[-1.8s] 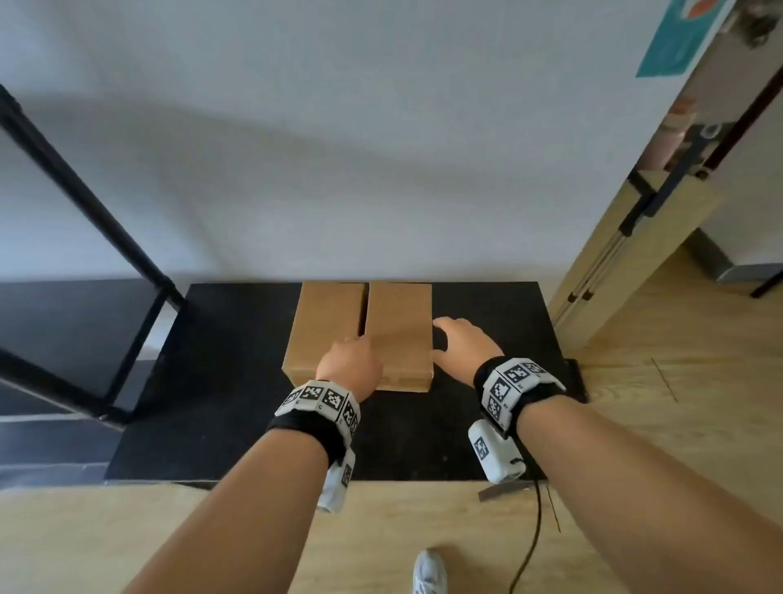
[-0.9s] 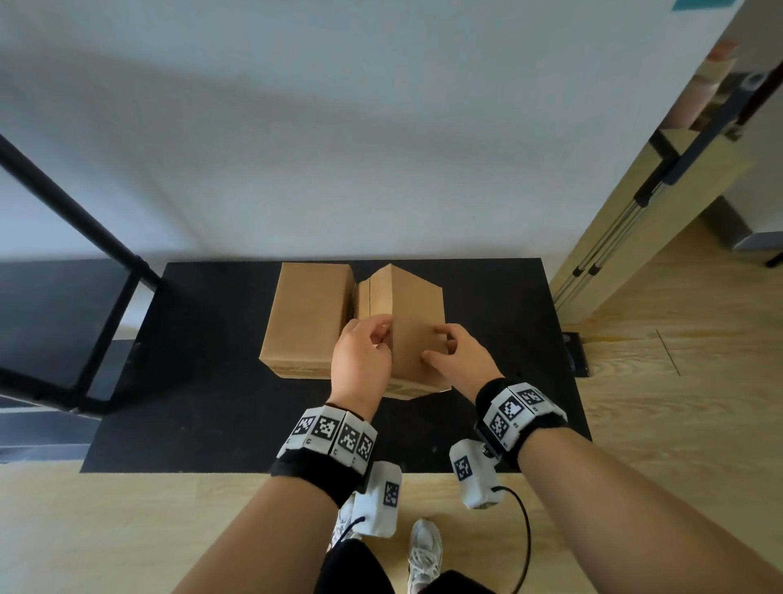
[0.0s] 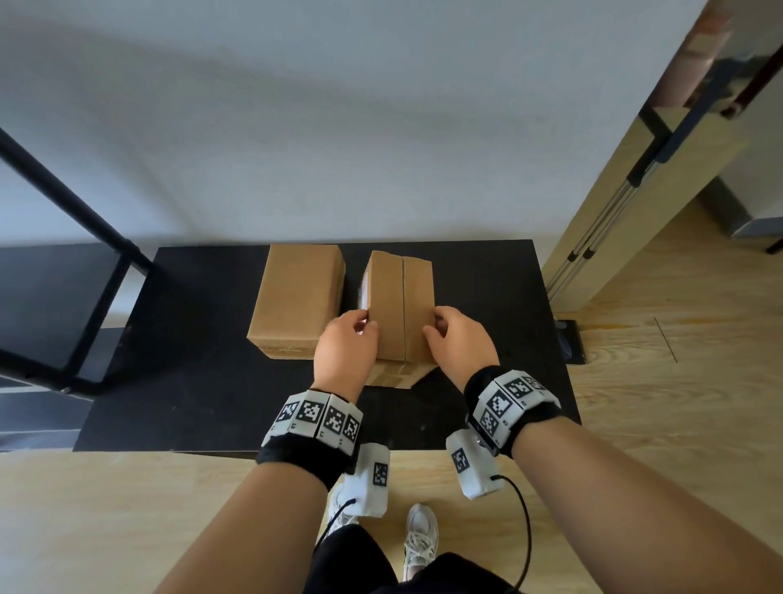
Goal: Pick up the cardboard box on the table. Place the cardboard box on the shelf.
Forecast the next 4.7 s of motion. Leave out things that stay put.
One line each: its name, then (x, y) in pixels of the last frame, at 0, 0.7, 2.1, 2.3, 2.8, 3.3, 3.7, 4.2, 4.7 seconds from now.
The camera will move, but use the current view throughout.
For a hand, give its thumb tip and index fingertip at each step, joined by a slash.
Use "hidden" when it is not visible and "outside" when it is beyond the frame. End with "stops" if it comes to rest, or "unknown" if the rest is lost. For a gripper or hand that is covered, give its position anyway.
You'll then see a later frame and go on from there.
brown cardboard box with shipping label: (399, 318) (419, 328) (447, 94) (463, 73) (469, 26) (452, 27) (445, 42) (414, 56) (26, 197)
left hand: (369, 317)/(364, 303) (385, 336)/(367, 314) (350, 173)/(341, 127) (350, 172)/(337, 108) (346, 152)/(335, 80) (340, 101)/(338, 69) (343, 101)/(343, 82) (318, 119)/(314, 99) outside
right hand: (426, 325)/(433, 310) (458, 325)/(466, 310) (493, 162)/(509, 88) (497, 158)/(536, 73) (504, 129)/(561, 26) (510, 90)/(539, 30) (502, 96)/(523, 48) (475, 115)/(496, 53) (98, 235)/(114, 159)

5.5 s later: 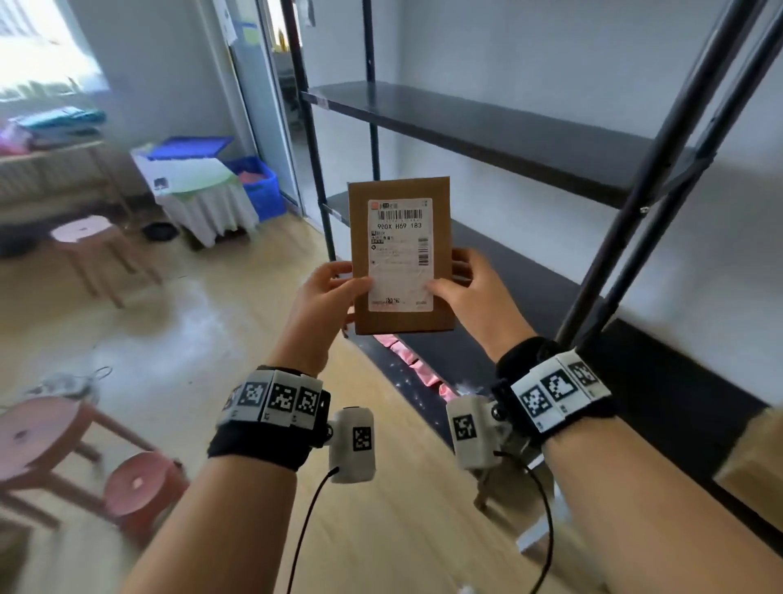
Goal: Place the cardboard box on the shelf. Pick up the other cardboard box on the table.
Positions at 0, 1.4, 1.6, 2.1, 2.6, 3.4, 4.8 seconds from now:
brown cardboard box with shipping label: (401, 256) (257, 154) (264, 170) (308, 179) (346, 180) (365, 184) hidden
left hand: (367, 277)/(363, 269) (236, 159)/(241, 160) (245, 174)/(250, 176) (295, 182)/(293, 183) (335, 179)/(341, 181) (346, 186)/(351, 187) (461, 322)/(483, 325)
right hand: (424, 276)/(440, 252) (264, 162)/(277, 159) (270, 175)/(283, 174) (313, 179)/(324, 186) (345, 187)/(353, 188) (363, 193)/(380, 195) (474, 366)/(504, 382)

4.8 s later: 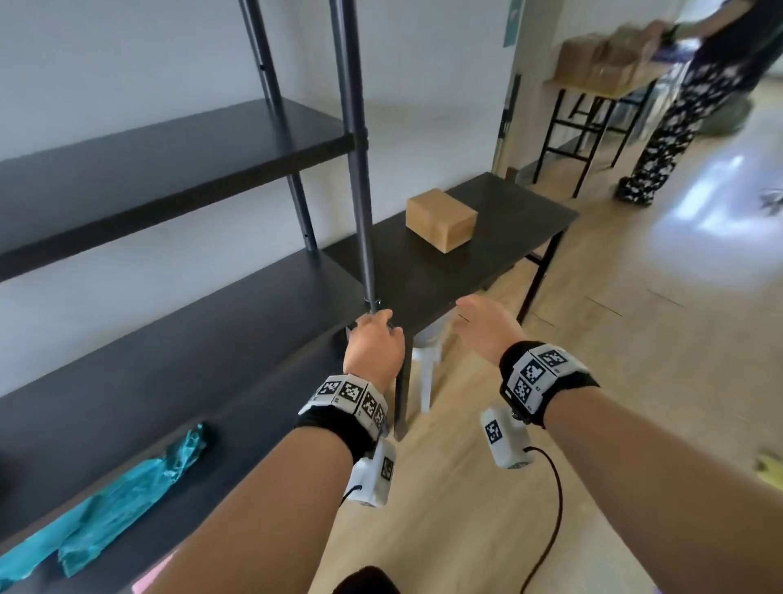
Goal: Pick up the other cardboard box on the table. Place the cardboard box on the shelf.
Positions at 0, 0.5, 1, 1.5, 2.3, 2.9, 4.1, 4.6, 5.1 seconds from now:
brown cardboard box with shipping label: (440, 219) (440, 219) (440, 219) (441, 217) (429, 225) (435, 231) (447, 235) (438, 185) (440, 152)
left hand: (395, 326)/(390, 312) (442, 248)/(435, 241) (442, 213)/(434, 211) (444, 215)/(445, 220) (441, 216)/(437, 211) (442, 224)/(429, 225) (454, 226)/(447, 230) (452, 194)/(430, 190) (454, 168)/(435, 151)
right hand: (450, 322)/(454, 308) (490, 249)/(495, 239) (477, 211)/(478, 205) (471, 202)/(465, 197) (455, 212)/(456, 220) (460, 213)/(454, 208) (470, 216)/(467, 222) (474, 171)/(467, 172) (477, 144)/(469, 134)

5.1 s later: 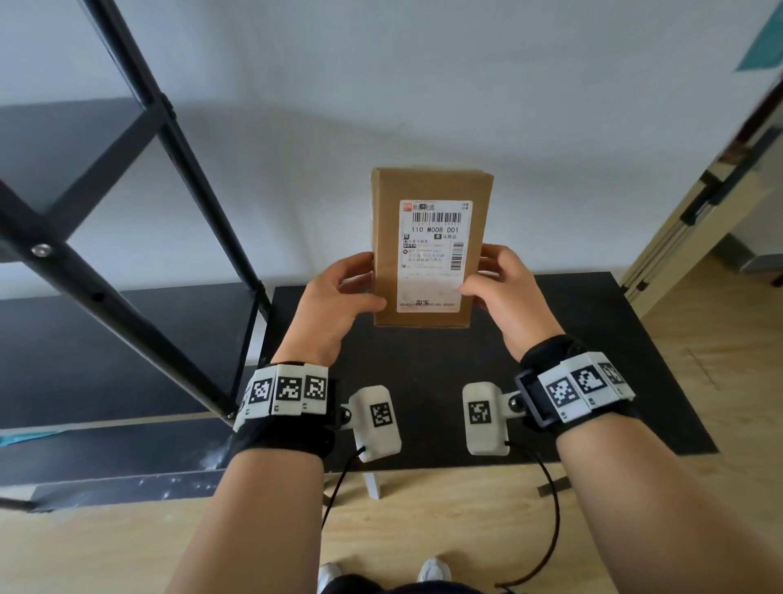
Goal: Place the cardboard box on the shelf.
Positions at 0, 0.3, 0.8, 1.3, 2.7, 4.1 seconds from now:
brown cardboard box with shipping label: (429, 247) (434, 239) (424, 237) (393, 261) outside outside
left hand: (381, 304)/(375, 258) (380, 296)/(375, 249) (376, 267)/(375, 254) (354, 297)/(344, 280) outside outside
right hand: (455, 277)/(465, 249) (458, 273)/(469, 247) (462, 259)/(463, 251) (431, 280)/(432, 267) outside outside

